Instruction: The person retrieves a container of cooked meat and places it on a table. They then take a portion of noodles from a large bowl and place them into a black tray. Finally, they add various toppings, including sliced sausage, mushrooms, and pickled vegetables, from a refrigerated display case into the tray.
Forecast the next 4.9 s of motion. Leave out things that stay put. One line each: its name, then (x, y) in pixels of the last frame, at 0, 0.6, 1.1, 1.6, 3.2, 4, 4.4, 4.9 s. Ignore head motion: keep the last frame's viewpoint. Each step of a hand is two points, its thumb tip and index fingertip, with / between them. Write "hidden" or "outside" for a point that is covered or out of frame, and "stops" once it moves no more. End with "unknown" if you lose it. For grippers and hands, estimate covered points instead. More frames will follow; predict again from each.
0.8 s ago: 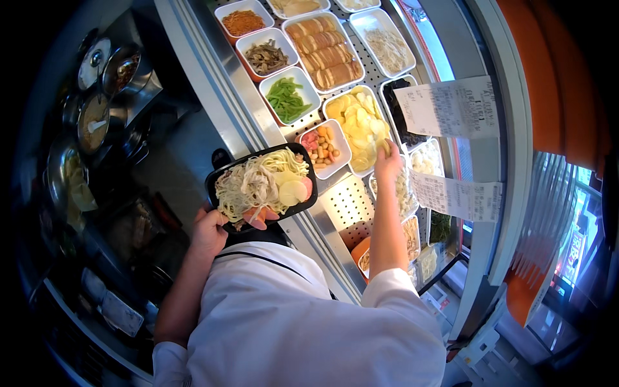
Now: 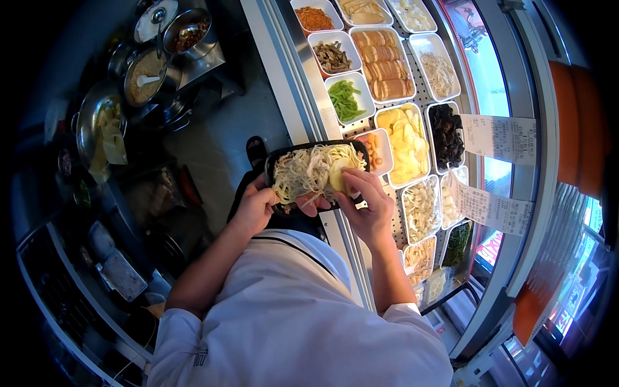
black tray of noodles and toppings: (317, 176) (313, 172) (305, 166) (306, 167) (311, 168) (314, 161) (312, 164) (307, 164)
pale yellow potato slices: (339, 175) (339, 176) (325, 164) (326, 164) (335, 164) (343, 158) (337, 161) (329, 161)
pale yellow potato slices: hidden hidden hidden hidden (418, 156) (293, 182) (288, 178) (279, 174)
left hand: (272, 198)/(283, 174) (271, 196)/(279, 172) (260, 194)/(270, 170) (263, 197)/(270, 173) (270, 195)/(277, 171) (277, 190)/(283, 169) (272, 191)/(279, 168) (266, 184)/(273, 167)
right hand: (341, 194)/(347, 179) (336, 204)/(341, 192) (350, 202)/(348, 182) (352, 188)/(356, 184) (415, 159)/(416, 154) (306, 193)/(310, 184) (341, 190)/(345, 189) (369, 168)/(364, 165)

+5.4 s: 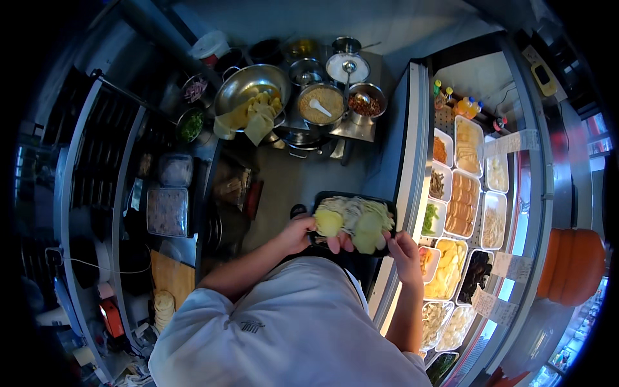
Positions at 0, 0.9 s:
black tray of noodles and toppings: (353, 223) (207, 102)
pale yellow potato slices: (368, 228) (213, 91)
pale yellow potato slices: (328, 222) (191, 111)
left hand: (316, 226)/(327, 220) (192, 115)/(202, 110)
right hand: (392, 241)/(392, 244) (305, 246)/(310, 254)

